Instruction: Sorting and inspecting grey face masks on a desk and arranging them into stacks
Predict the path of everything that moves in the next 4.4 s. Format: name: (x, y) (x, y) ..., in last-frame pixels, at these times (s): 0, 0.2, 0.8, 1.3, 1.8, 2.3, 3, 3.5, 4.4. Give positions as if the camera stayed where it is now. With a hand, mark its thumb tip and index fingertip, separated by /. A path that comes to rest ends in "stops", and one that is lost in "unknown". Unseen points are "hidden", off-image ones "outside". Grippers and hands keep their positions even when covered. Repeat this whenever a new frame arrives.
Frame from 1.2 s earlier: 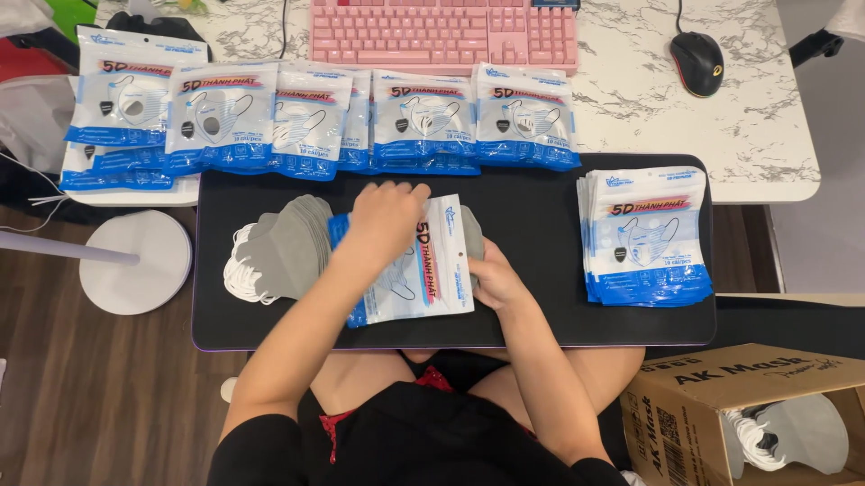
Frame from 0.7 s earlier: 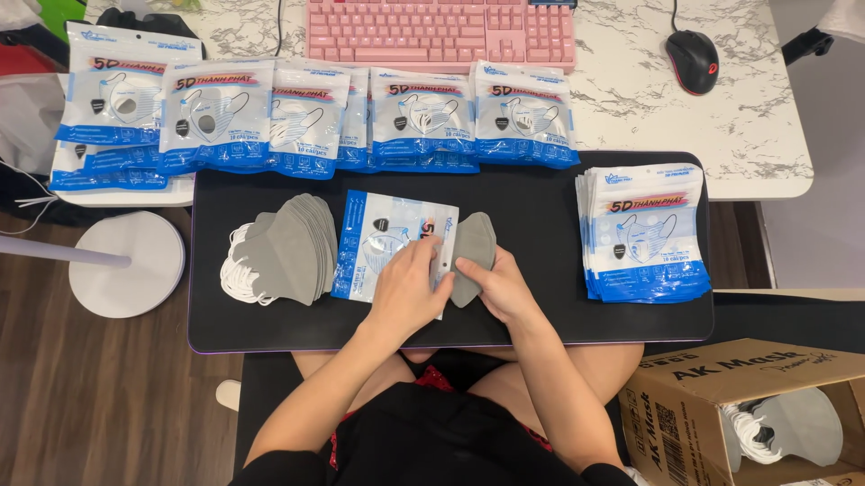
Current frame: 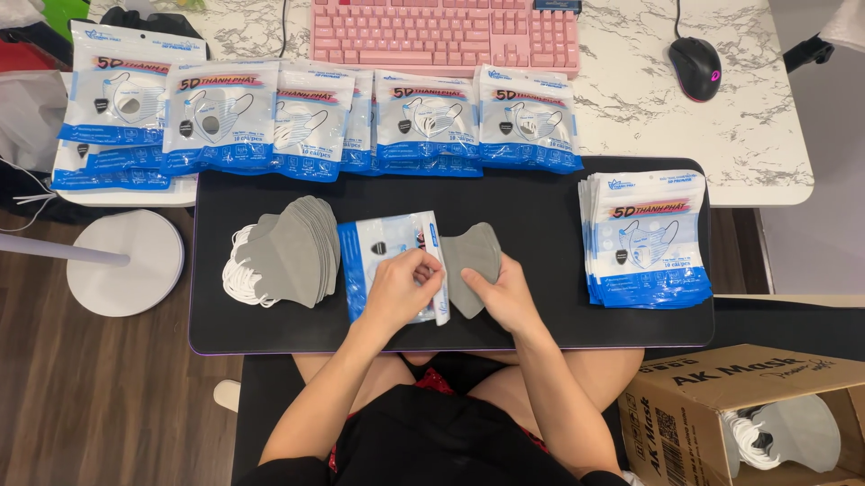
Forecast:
blue and white mask pouch: (392, 269) (391, 267) (405, 258) (402, 268) (406, 241) (419, 234) (446, 247) (441, 252) (451, 268)
small bundle of grey face masks: (465, 266) (464, 272) (470, 275) (470, 275) (459, 313) (473, 280) (480, 294) hidden hidden
left hand: (443, 274)/(438, 272) (446, 275)/(444, 272) (433, 274)/(441, 263) (447, 271)/(454, 268) (434, 276)/(434, 264) (445, 276)/(455, 259) (473, 291)/(484, 286) (473, 296)/(475, 303) (426, 285)/(430, 271)
right hand: (463, 269)/(464, 262) (458, 275)/(457, 270) (470, 277)/(468, 266) (468, 277)/(465, 266) (476, 308)/(478, 281) (450, 283)/(473, 271) (452, 293)/(471, 283) (450, 302)/(464, 295) (497, 299)/(490, 272)

